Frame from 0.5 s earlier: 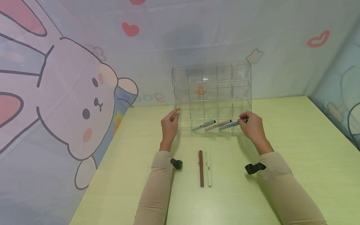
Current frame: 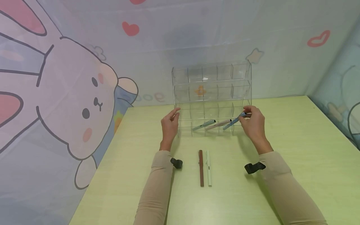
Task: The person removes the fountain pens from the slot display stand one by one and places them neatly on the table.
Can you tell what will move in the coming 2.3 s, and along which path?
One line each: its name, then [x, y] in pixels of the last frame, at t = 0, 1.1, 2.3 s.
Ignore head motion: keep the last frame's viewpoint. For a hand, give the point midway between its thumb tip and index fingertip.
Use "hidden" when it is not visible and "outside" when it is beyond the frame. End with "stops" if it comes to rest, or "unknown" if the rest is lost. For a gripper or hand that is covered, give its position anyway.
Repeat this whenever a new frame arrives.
blue fountain pen: [235, 121] [253, 107] [251, 109]
right hand: [237, 112] [254, 97] [256, 96]

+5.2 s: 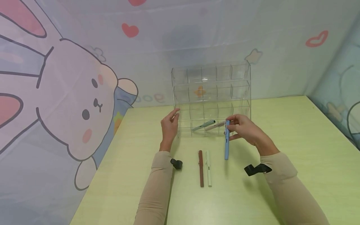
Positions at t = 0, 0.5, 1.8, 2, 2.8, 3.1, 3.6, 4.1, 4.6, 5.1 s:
blue fountain pen: [227, 139] [225, 145] [218, 166] [216, 167] [215, 168] stops
right hand: [223, 122] [219, 128] [211, 146] [211, 148] [211, 150] [210, 152] [209, 153] [209, 152] [208, 152] [211, 143]

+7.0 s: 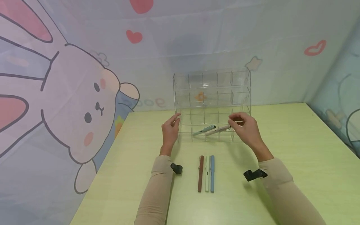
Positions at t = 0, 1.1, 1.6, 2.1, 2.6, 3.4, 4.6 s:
pale pink fountain pen: [218, 130] [218, 130] [219, 130] [218, 130] [219, 129] [227, 120] [229, 121]
right hand: [224, 119] [219, 124] [220, 127] [220, 127] [221, 124] [230, 115] [230, 112]

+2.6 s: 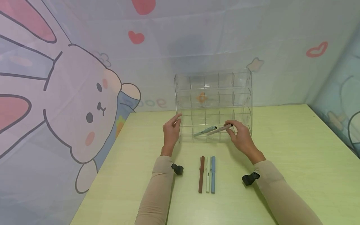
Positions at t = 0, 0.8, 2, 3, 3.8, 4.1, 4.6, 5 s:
pale pink fountain pen: [220, 129] [228, 120] [230, 122] [228, 127] [225, 136] [225, 139] [224, 149] [225, 160]
right hand: [222, 125] [231, 116] [232, 113] [229, 114] [225, 121] [224, 124] [223, 133] [221, 142]

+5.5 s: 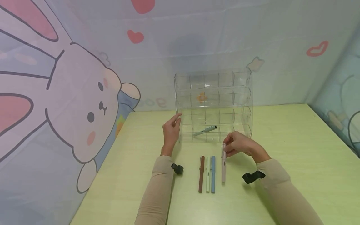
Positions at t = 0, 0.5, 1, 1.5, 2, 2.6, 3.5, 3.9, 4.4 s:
pale pink fountain pen: [224, 163] [222, 167] [221, 171] [221, 174] [220, 174] [223, 174] [220, 174] stops
right hand: [220, 145] [217, 150] [216, 153] [216, 154] [215, 155] [215, 155] [215, 156] [215, 155] [217, 146]

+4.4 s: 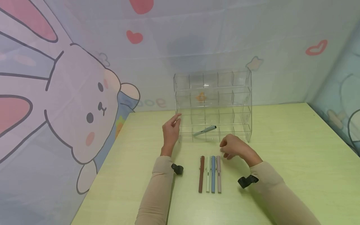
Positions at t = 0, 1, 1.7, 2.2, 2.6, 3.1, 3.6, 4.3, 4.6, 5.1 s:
sage green fountain pen: [205, 131] [205, 131] [205, 131] [205, 131] [205, 131] [205, 131] [205, 130] [206, 130] [209, 126] [218, 121]
right hand: [217, 146] [219, 136] [218, 134] [215, 128] [213, 126] [211, 126] [206, 126] [206, 124] [210, 122] [224, 114]

